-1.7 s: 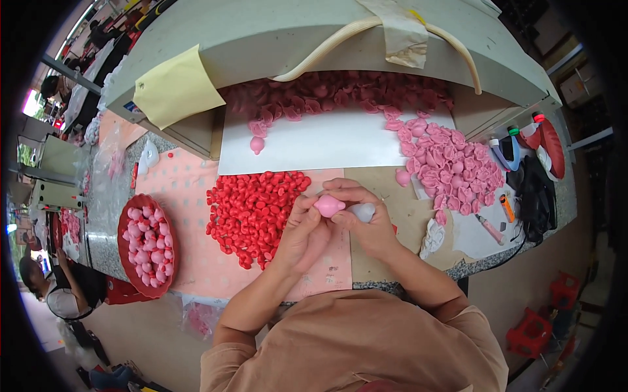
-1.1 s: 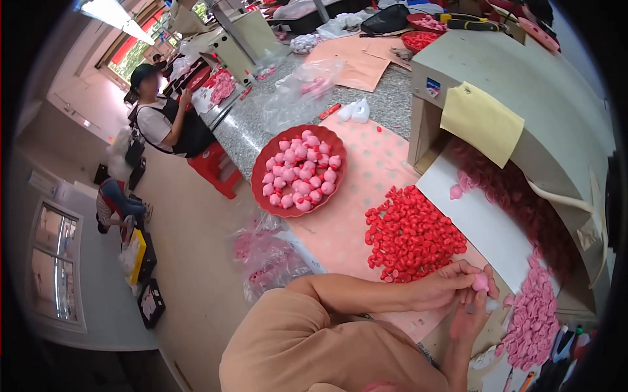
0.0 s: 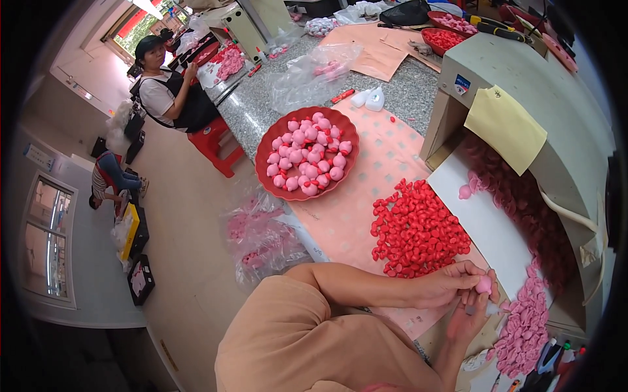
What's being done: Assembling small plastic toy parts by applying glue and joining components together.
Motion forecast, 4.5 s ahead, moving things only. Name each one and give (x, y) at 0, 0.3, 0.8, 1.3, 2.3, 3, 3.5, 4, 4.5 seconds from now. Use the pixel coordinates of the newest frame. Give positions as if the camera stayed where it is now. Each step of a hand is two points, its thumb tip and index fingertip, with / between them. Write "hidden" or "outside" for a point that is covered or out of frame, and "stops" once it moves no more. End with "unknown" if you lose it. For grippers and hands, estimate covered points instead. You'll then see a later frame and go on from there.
right hand: (487, 296)/(491, 278) (488, 294)/(493, 274) (486, 301)/(490, 283) (472, 296)/(484, 287) (484, 297)/(489, 282) stops

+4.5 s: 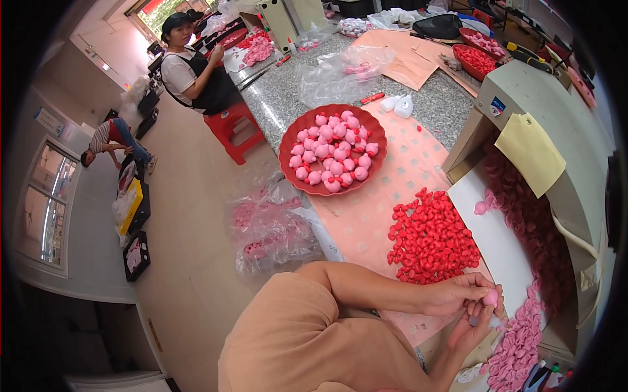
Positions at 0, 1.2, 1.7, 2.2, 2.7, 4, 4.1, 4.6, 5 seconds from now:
left hand: (484, 288)/(488, 289) (482, 289)/(490, 290) (490, 292)/(492, 294) (491, 286)/(493, 285) (492, 285)/(493, 285) (491, 299)/(495, 286) (491, 300)/(496, 288) (475, 299)/(484, 287) (478, 297)/(484, 282)
right hand: (492, 310)/(498, 293) (494, 308)/(498, 290) (497, 311)/(500, 292) (502, 303)/(506, 287) (504, 302)/(508, 286) (498, 299)/(501, 286) (496, 302)/(500, 288) (478, 302)/(488, 290) (485, 299)/(486, 281)

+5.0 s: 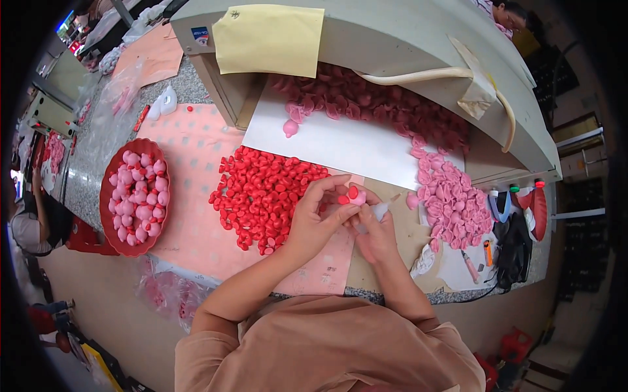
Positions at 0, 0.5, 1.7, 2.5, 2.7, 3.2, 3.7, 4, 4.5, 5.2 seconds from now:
small translucent glue bottle: (376, 213) (365, 214) (400, 218) (413, 218) (410, 217) (382, 214) (398, 198) stops
pink plastic shell piece: hidden hidden hidden hidden hidden (331, 150) (348, 172) (352, 196) (353, 192) (354, 187)
left hand: (353, 209)/(349, 189) (349, 208)/(348, 185) outside (374, 116)/(374, 102) (380, 116)/(380, 103) (332, 136)/(339, 127) (346, 182)/(351, 165) (355, 200)/(360, 195) (358, 200)/(368, 190) (358, 193)/(365, 174)
right hand: (362, 204)/(352, 185) (364, 199)/(349, 186) (414, 196)/(397, 185) (437, 206)/(414, 195) (435, 205)/(412, 195) (365, 208)/(367, 202) (375, 190)/(375, 181) (372, 182)/(368, 183) stops

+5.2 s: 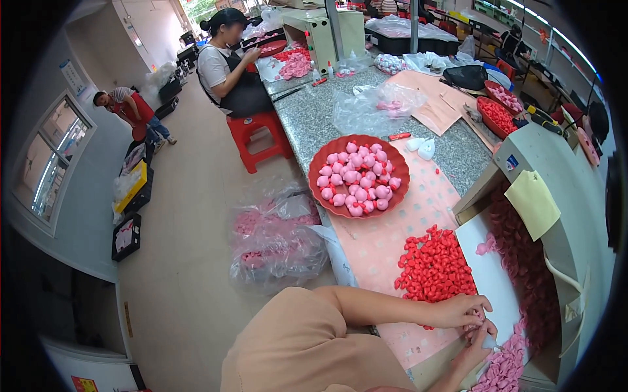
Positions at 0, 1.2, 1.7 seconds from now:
small translucent glue bottle: (488, 341) (489, 341) (471, 341)
pink plastic shell piece: (476, 316) hidden (480, 297)
left hand: (479, 319)/(490, 312) (469, 339)/(487, 331) (475, 293)/(485, 286)
right hand: (485, 325)/(484, 322) (485, 334)/(482, 326) (466, 332)/(474, 331)

